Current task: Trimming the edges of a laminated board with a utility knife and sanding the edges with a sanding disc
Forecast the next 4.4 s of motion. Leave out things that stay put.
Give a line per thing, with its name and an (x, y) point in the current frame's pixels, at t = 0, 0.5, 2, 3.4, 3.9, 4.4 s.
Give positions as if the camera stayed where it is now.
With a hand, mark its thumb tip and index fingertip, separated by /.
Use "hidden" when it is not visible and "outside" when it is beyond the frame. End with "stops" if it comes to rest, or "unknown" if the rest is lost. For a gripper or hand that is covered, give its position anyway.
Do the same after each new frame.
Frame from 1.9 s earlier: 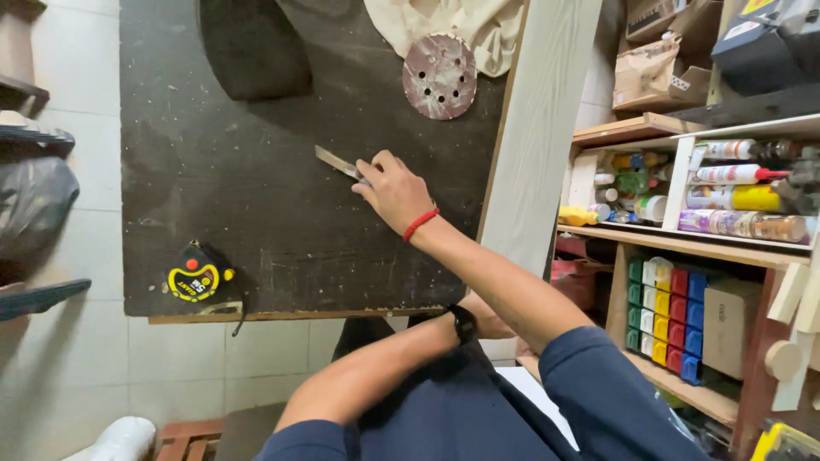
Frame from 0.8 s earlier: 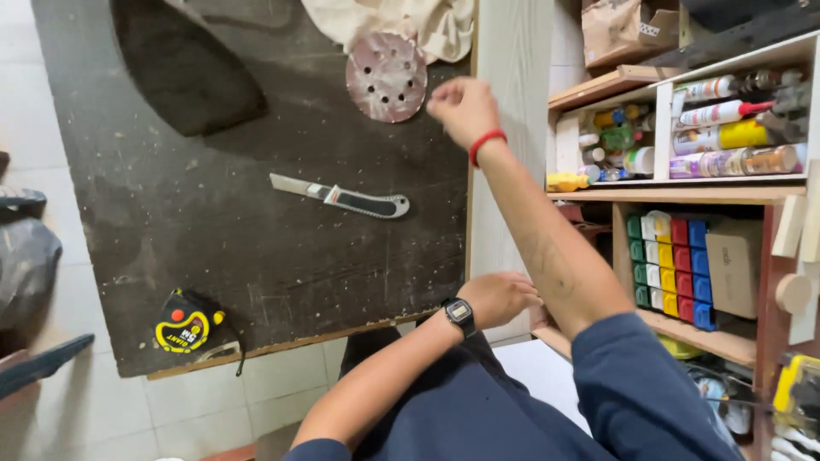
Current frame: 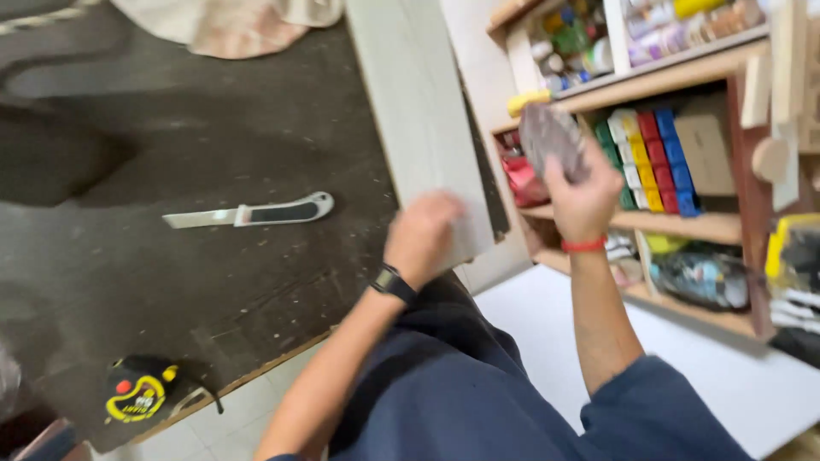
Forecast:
round perforated sanding disc: (553, 143) (508, 225) (507, 221) (538, 231) (521, 238) (516, 227)
long grey wood-grain laminated board: (413, 96) (444, 146) hidden hidden hidden hidden
left hand: (447, 219)/(463, 214) (452, 111)/(435, 73) unknown
right hand: (549, 160)/(570, 133) (489, 257)/(494, 214) (512, 258)/(496, 217) (542, 273)/(530, 243) (533, 282)/(520, 246) (505, 253)/(494, 218)

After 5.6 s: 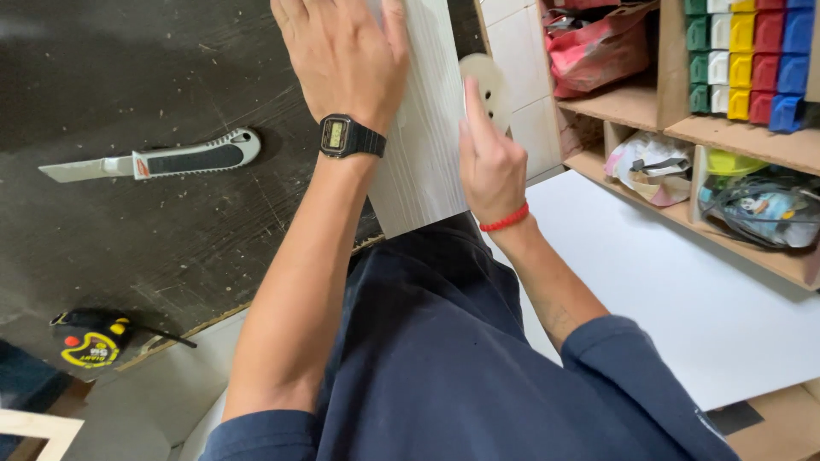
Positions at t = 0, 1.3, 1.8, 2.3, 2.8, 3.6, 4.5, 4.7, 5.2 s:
round perforated sanding disc: (484, 97) (487, 71) (502, 129) (494, 101) outside outside outside outside outside
long grey wood-grain laminated board: (413, 83) (415, 78) (409, 63) (402, 37) (397, 5) outside outside outside outside
right hand: (468, 137)/(476, 99) (473, 116)/(472, 69) (488, 162)/(462, 124) (486, 134)/(468, 91) (464, 47)/outside outside (455, 9)/outside outside outside

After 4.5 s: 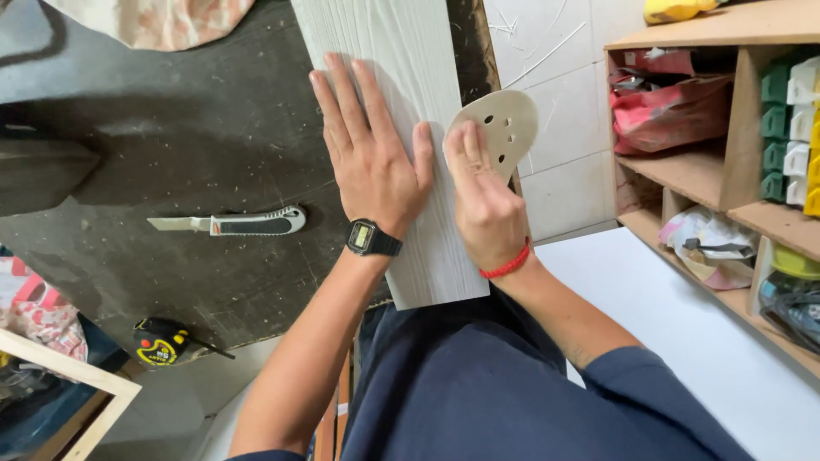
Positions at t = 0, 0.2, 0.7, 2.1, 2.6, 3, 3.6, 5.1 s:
round perforated sanding disc: (495, 134) (484, 47) (490, 72) (489, 7) (496, 130) (500, 202) (499, 212) (614, 326)
long grey wood-grain laminated board: (397, 96) (395, 84) (382, 54) (370, 25) (388, 77) (410, 115) (429, 160) (406, 159)
left hand: (425, 118)/(359, 66) (425, 120)/(361, 64) (424, 117)/(359, 62) (424, 115)/(358, 60) (409, 128)/(357, 70) (399, 118)/(357, 71) (407, 120)/(371, 77) (499, 343)/(513, 322)
right hand: (467, 158)/(458, 124) (458, 88)/(467, 38) (435, 109)/(456, 55) (451, 40)/outside (435, 12)/outside (476, 224)/(459, 193) (483, 236)/(471, 200) (618, 334)/(609, 314)

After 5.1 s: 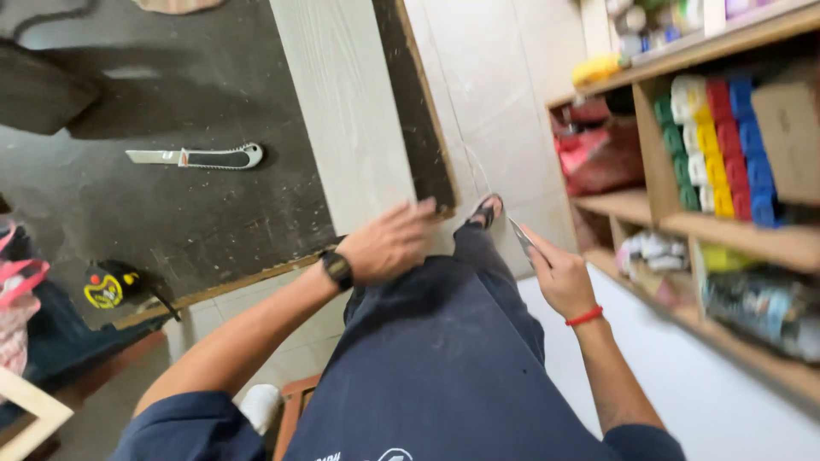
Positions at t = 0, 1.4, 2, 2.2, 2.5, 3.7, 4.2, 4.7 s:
round perforated sanding disc: (528, 241) outside outside outside outside outside outside outside
long grey wood-grain laminated board: (343, 90) outside outside outside outside outside outside outside
left hand: (425, 252)/(437, 233) outside outside outside outside outside outside outside
right hand: (533, 248)/(522, 229) outside outside outside outside outside outside outside

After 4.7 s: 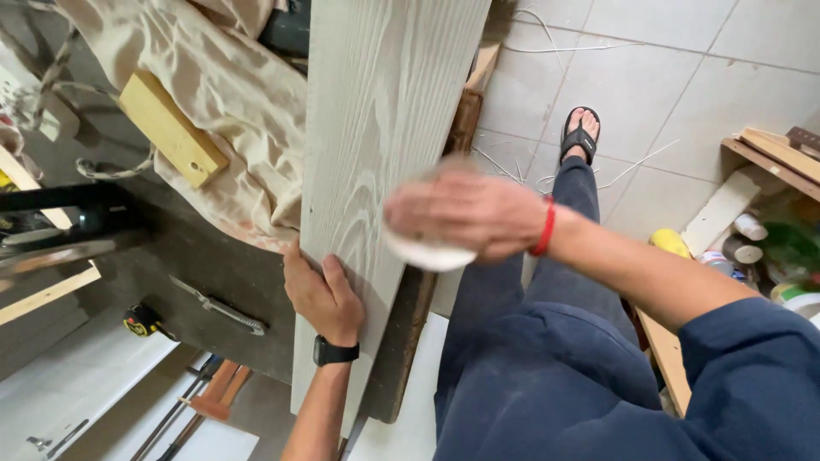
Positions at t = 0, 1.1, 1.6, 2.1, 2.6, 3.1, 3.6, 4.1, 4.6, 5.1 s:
round perforated sanding disc: (433, 224) outside outside outside outside (497, 30) outside (457, 200) (457, 189) outside
long grey wood-grain laminated board: (369, 160) (372, 129) (374, 138) (369, 145) (364, 146) (361, 148) (374, 142) (380, 145) (373, 154) (378, 203)
left hand: (325, 256)/(296, 237) (326, 258)/(302, 239) (324, 257)/(302, 241) (323, 257)/(299, 242) (323, 256)/(299, 241) (321, 260)/(298, 246) (322, 261)/(298, 244) (329, 256)/(300, 239) (334, 258)/(304, 240) (341, 265)/(288, 235)
right hand: (454, 250)/(398, 225) (517, 82)/outside (546, 24)/outside (510, 17)/outside (521, 22)/outside (508, 69)/(453, 13) (483, 95)/(463, 6) (483, 196)/(407, 182) (500, 182)/(420, 182) outside

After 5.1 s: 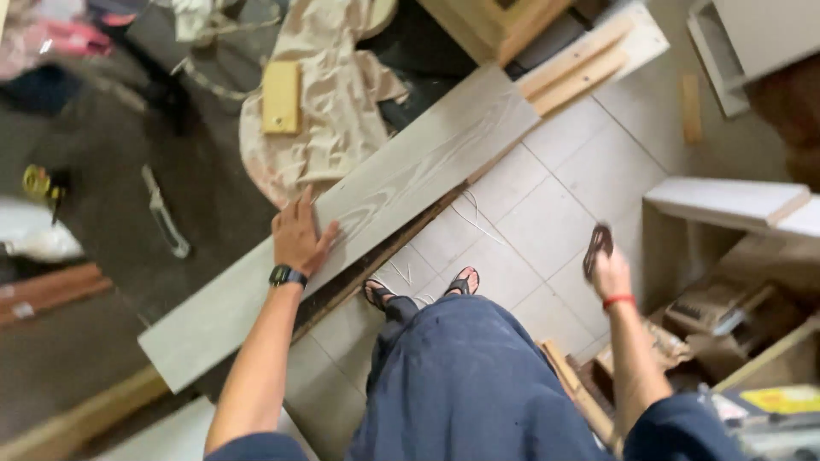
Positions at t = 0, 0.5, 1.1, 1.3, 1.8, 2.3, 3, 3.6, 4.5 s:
round perforated sanding disc: (598, 252) (569, 279) (471, 263) (464, 260) (474, 287) (529, 229) (577, 164) (560, 152) (561, 147)
long grey wood-grain laminated board: (359, 215) (344, 234) (344, 234) (337, 237) (358, 242) (346, 249) (384, 207) (400, 204) (410, 197)
left hand: (337, 222)/(312, 188) (357, 272)/(342, 235) (214, 382)/(173, 351) (193, 390)/(156, 376) (198, 394)/(197, 397) (189, 382)/(180, 411) (472, 159)/(431, 131) (481, 159)/(439, 134) (486, 152)/(445, 134)
right hand: (603, 248)/(595, 250) (572, 274)/(567, 277) (467, 253)/(478, 251) (452, 247)/(471, 249) (469, 273)/(482, 284) (536, 233)/(541, 227) (577, 176)/(577, 147) (558, 164)/(558, 140) (566, 159)/(555, 144)

